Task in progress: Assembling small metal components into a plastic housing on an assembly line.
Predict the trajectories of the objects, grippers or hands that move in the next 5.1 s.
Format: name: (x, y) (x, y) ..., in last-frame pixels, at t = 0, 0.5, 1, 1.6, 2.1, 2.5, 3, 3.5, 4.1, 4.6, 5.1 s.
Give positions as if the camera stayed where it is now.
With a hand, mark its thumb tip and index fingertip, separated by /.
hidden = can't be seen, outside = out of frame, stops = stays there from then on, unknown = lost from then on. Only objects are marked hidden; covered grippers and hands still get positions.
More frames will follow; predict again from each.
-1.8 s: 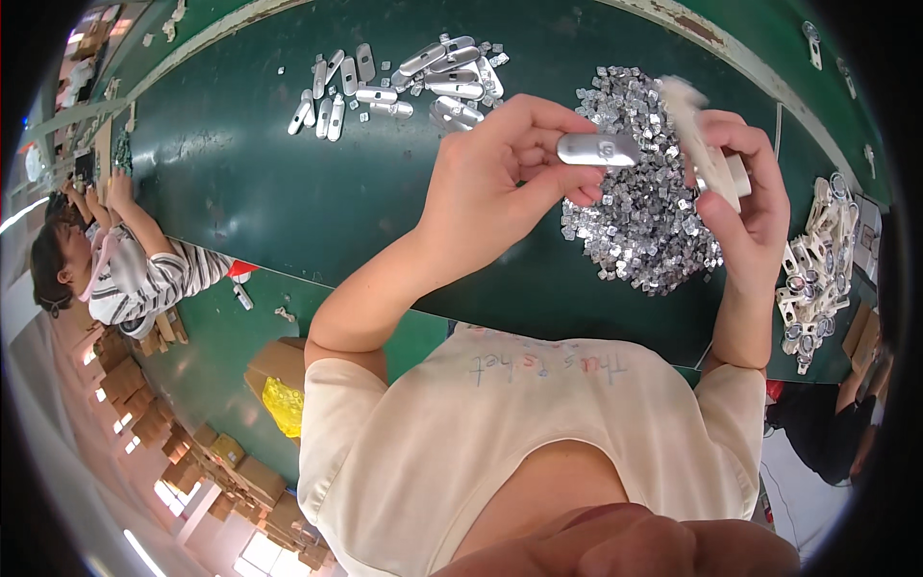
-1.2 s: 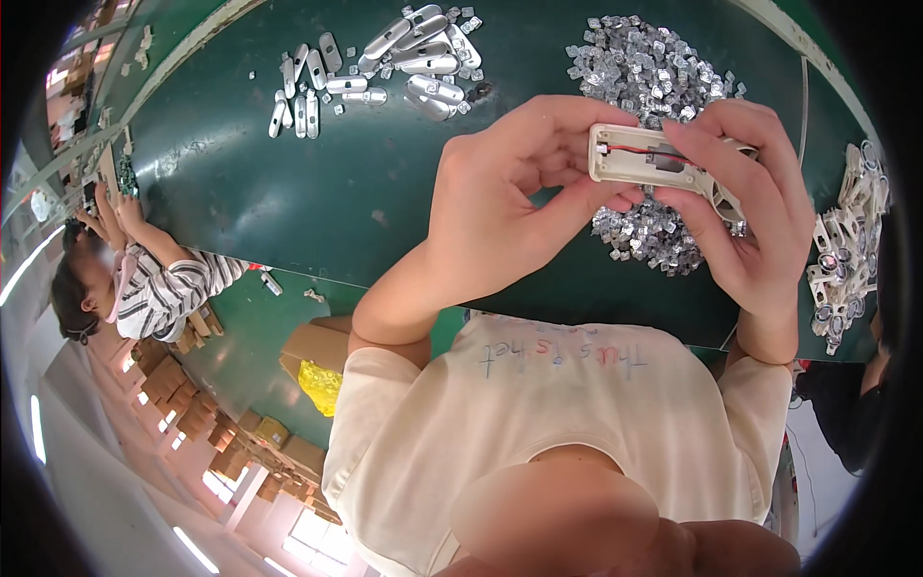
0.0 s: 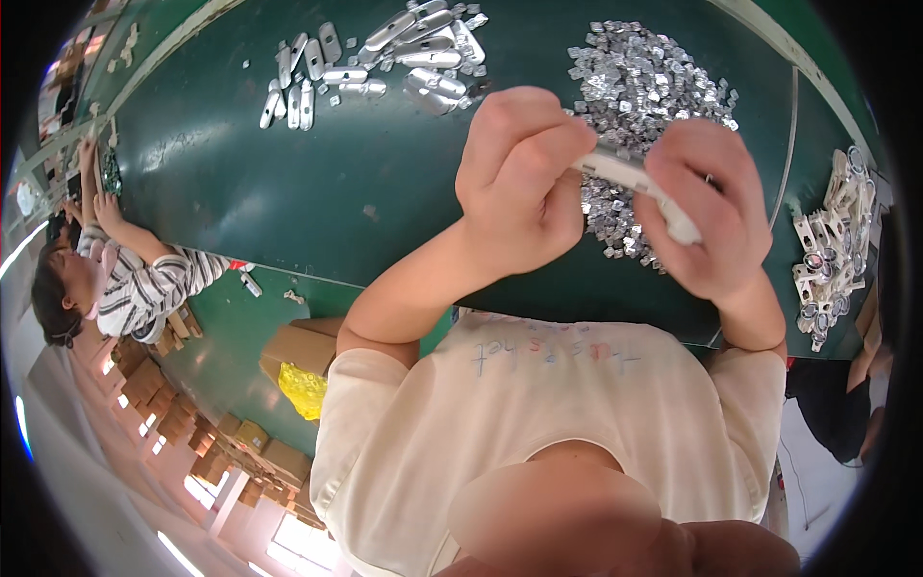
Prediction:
white plastic housing: hidden hidden hidden hidden hidden hidden hidden outside (672, 155) (649, 152) (636, 164)
silver oblong cover plate: hidden (443, 100) (492, 111) (575, 73) (643, 125) (624, 117) (603, 111) (597, 88) (644, 146) hidden hidden
small square silver button: hidden hidden hidden (633, 91) (645, 126) (631, 117) (611, 113) (610, 90) (659, 146) hidden hidden
left hand: (575, 137)/(583, 135) (432, 103)/(436, 86) (467, 98)/(482, 83) (559, 74)/(560, 50) (618, 134)/(627, 99) (602, 131)/(603, 86) (592, 133)/(586, 90) (583, 116)/(577, 63) (611, 165)/(614, 101) (607, 146)/(598, 95) (578, 129)/(575, 119)
right hand: (641, 188)/(654, 160) outside (569, 110)/(552, 100) (654, 103)/(641, 86) (663, 134)/(661, 105) (686, 94)/(662, 67) unknown

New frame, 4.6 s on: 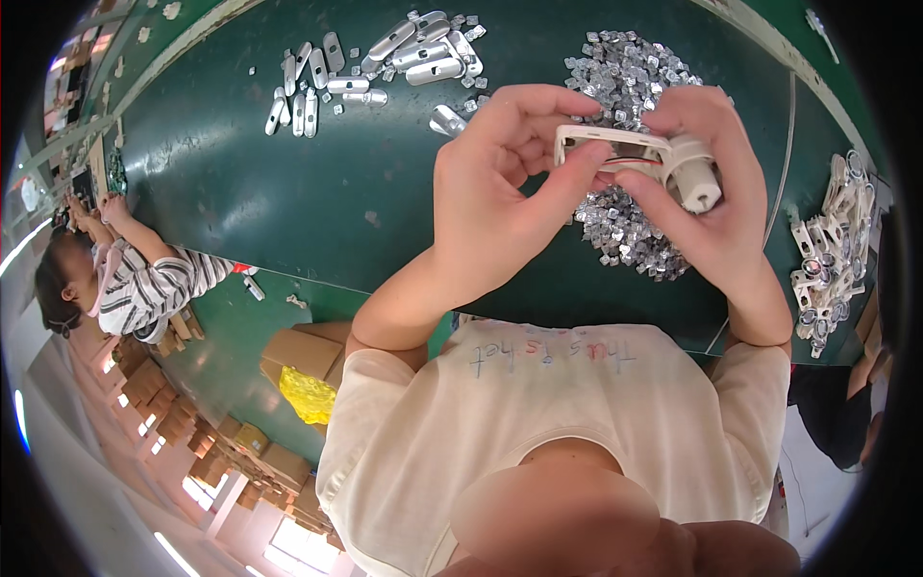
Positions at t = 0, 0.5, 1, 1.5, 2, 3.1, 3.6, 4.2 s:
silver oblong cover plate: hidden hidden (464, 135) (490, 91) (495, 77) (592, 111) (597, 107) (561, 107)
small square silver button: hidden hidden hidden hidden hidden (604, 110) (604, 105) (570, 105)
left hand: (595, 153)/(587, 103) (568, 137)/(564, 127) (452, 144)/(454, 117) (484, 100)/(482, 75) (483, 72)/(477, 52) (569, 131)/(562, 81) (588, 132)/(574, 79) (557, 125)/(545, 87)
right hand: (640, 178)/(652, 126) (626, 168)/(649, 145) outside (575, 77)/(580, 70) (596, 81)/(597, 72) (643, 139)/(639, 118) (628, 100)/(600, 76) unknown

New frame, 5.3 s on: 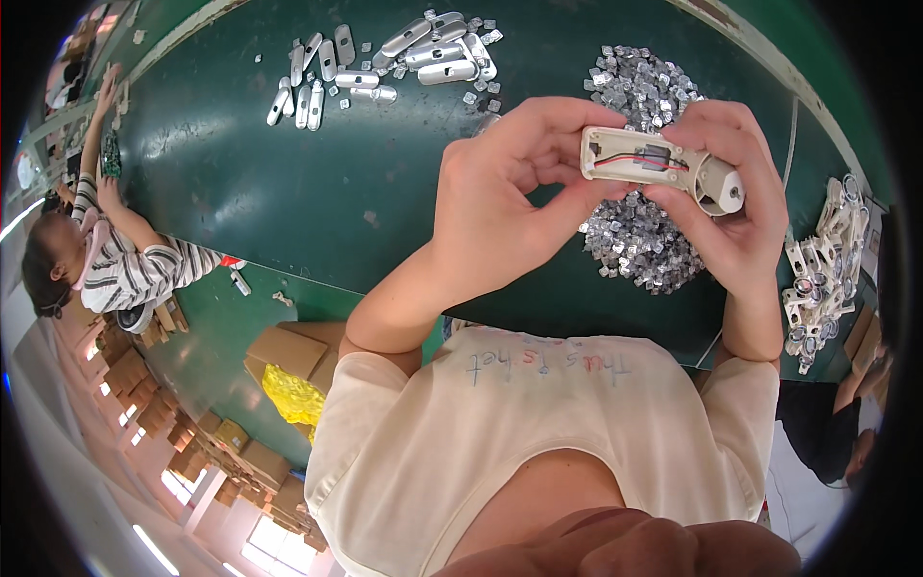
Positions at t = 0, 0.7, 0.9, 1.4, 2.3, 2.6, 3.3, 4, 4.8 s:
white plastic housing: (662, 164) (637, 176) (632, 135) hidden hidden hidden hidden hidden hidden
white plastic housing: hidden hidden hidden hidden hidden hidden hidden (758, 170) (652, 183)
silver oblong cover plate: hidden hidden hidden (484, 122) (584, 105) (592, 118) (585, 159) (630, 182) (635, 178)
small square silver button: hidden hidden hidden hidden (592, 116) (595, 121) (592, 162) (639, 183) (651, 178)
left hand: (611, 181)/(610, 116) (581, 149)/(580, 129) (578, 125)/(550, 84) (485, 130)/(463, 117) (571, 127)/(578, 98) (574, 136)/(579, 105) (580, 180)/(586, 133) (606, 199)/(618, 156) (603, 196)/(608, 143)
right hand: (654, 189)/(674, 136) (627, 185)/(658, 158) (623, 126)/(648, 89) (638, 3)/outside (622, 129)/(619, 104) (610, 134)/(616, 99) (765, 222)/(785, 195) (791, 190)/(754, 127) (671, 206)/(676, 161)

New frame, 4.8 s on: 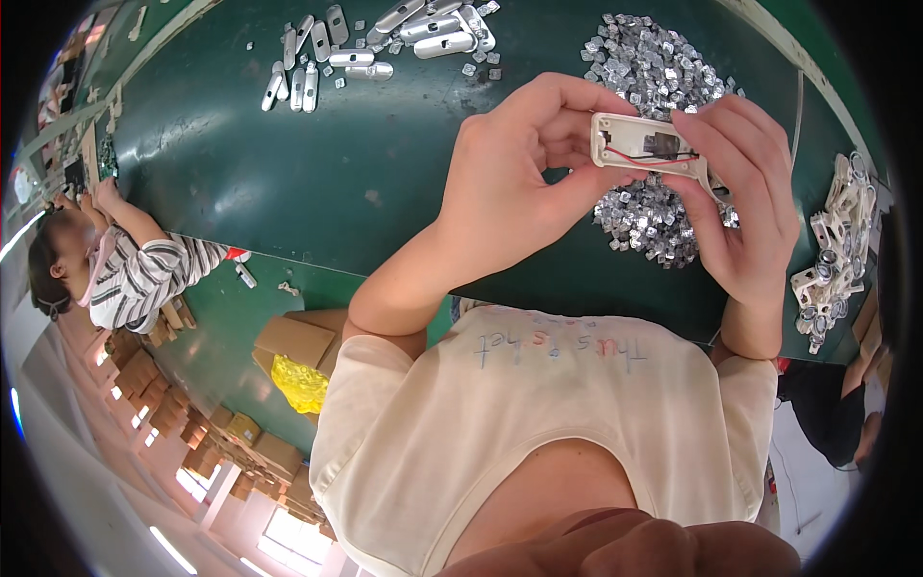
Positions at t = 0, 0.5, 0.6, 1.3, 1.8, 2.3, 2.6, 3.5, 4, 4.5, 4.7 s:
white plastic housing: (663, 150) (660, 152) (660, 150) (641, 161) hidden hidden hidden hidden hidden hidden hidden
white plastic housing: hidden hidden hidden hidden hidden hidden hidden hidden hidden (837, 156) (833, 126)
silver oblong cover plate: hidden hidden hidden hidden hidden hidden (529, 47) (623, 126) (614, 140) (621, 139) (621, 133)
small square silver button: hidden hidden hidden hidden hidden (491, 9) (585, 49) (634, 126) (624, 143) (628, 142) (631, 136)
left hand: (613, 165)/(615, 109) (611, 170)/(616, 116) (613, 169)/(619, 117) (584, 131)/(588, 119) (436, 58)/(435, 47) (448, 44)/(448, 38) (521, 62)/(522, 34) (612, 155)/(617, 101) (606, 162)/(607, 112) (601, 152)/(604, 108) (605, 149)/(606, 104)
right hand: (683, 175)/(688, 126) (681, 177)/(687, 130) (682, 178)/(687, 129) (647, 164)/(663, 140) unknown

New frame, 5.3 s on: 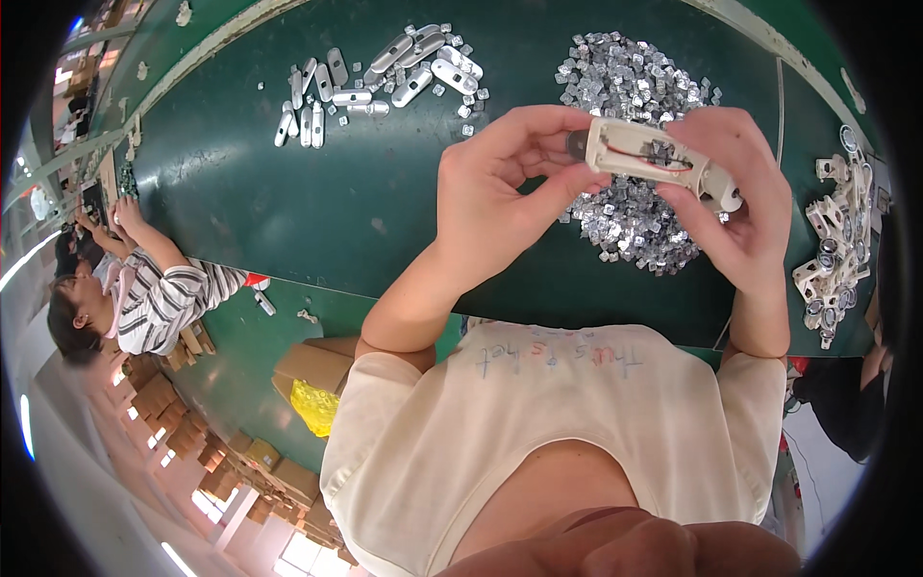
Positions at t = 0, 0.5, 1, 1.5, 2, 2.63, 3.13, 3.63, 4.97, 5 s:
white plastic housing: (660, 159) (642, 167) (641, 178) (642, 179) (633, 170) hidden hidden hidden hidden hidden
silver oblong cover plate: (594, 146) (626, 161) hidden hidden hidden hidden hidden hidden hidden hidden
silver oblong cover plate: (454, 76) (454, 76) (454, 76) (454, 76) (454, 76) (454, 76) (461, 93) (471, 88) (604, 180) (609, 181)
small square silver button: (623, 156) (641, 161) hidden hidden hidden hidden hidden hidden hidden hidden
small square silver button: hidden hidden hidden hidden hidden hidden hidden (540, 93) (620, 179) (621, 179)
left hand: (589, 167)/(584, 116) (598, 187)/(596, 126) (599, 178)/(598, 139) (597, 180)/(594, 136) (585, 157)/(578, 139) (433, 82)/(447, 69) (461, 97)/(458, 85) (477, 86)/(465, 73) (600, 195)/(605, 164) (598, 195)/(604, 162)
right hand: (667, 188)/(680, 131) (667, 195)/(663, 143) (659, 207)/(648, 159) (648, 204)/(648, 157) (630, 177)/(651, 152) outside (520, 86)/(513, 70) (547, 92)/(546, 80) (633, 192)/(630, 164) (631, 190)/(628, 160)

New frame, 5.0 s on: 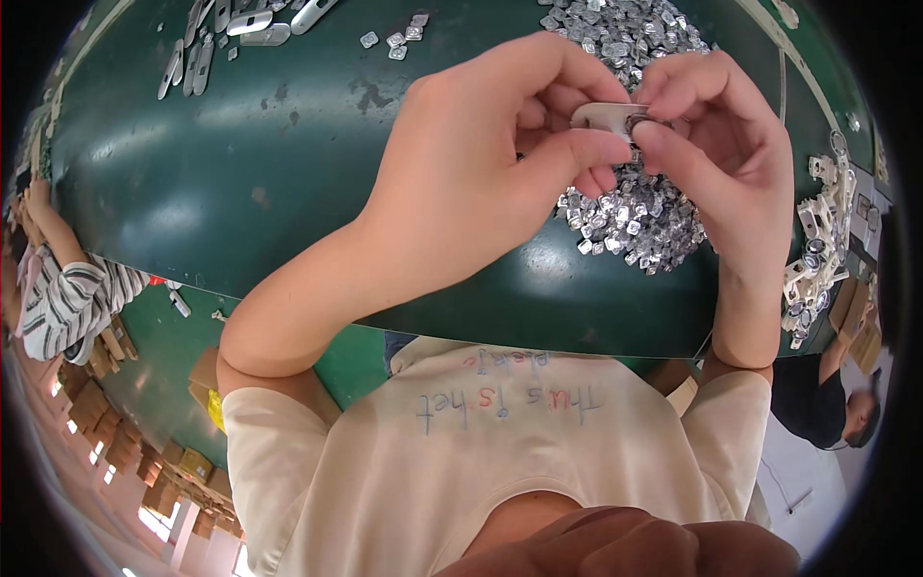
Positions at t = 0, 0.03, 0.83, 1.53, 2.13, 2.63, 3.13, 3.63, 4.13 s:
white plastic housing: hidden hidden hidden outside (662, 125) (644, 129) (641, 145) hidden hidden
silver oblong cover plate: (614, 121) (624, 123) (619, 105) (590, 51) (642, 112) hidden hidden hidden hidden
small square silver button: (635, 125) (637, 126) (621, 113) (599, 60) (653, 118) hidden hidden hidden hidden
left hand: (601, 148)/(609, 105) (599, 148)/(608, 101) (596, 135)/(597, 80) (572, 89)/(569, 33) (606, 154)/(613, 82) (597, 136)/(600, 78) (562, 116)/(570, 89) outside outside
right hand: (653, 147)/(655, 103) (650, 143)/(652, 96) (646, 126)/(652, 96) outside (684, 168)/(697, 98) (663, 163)/(684, 103) (639, 153)/(673, 117) unknown

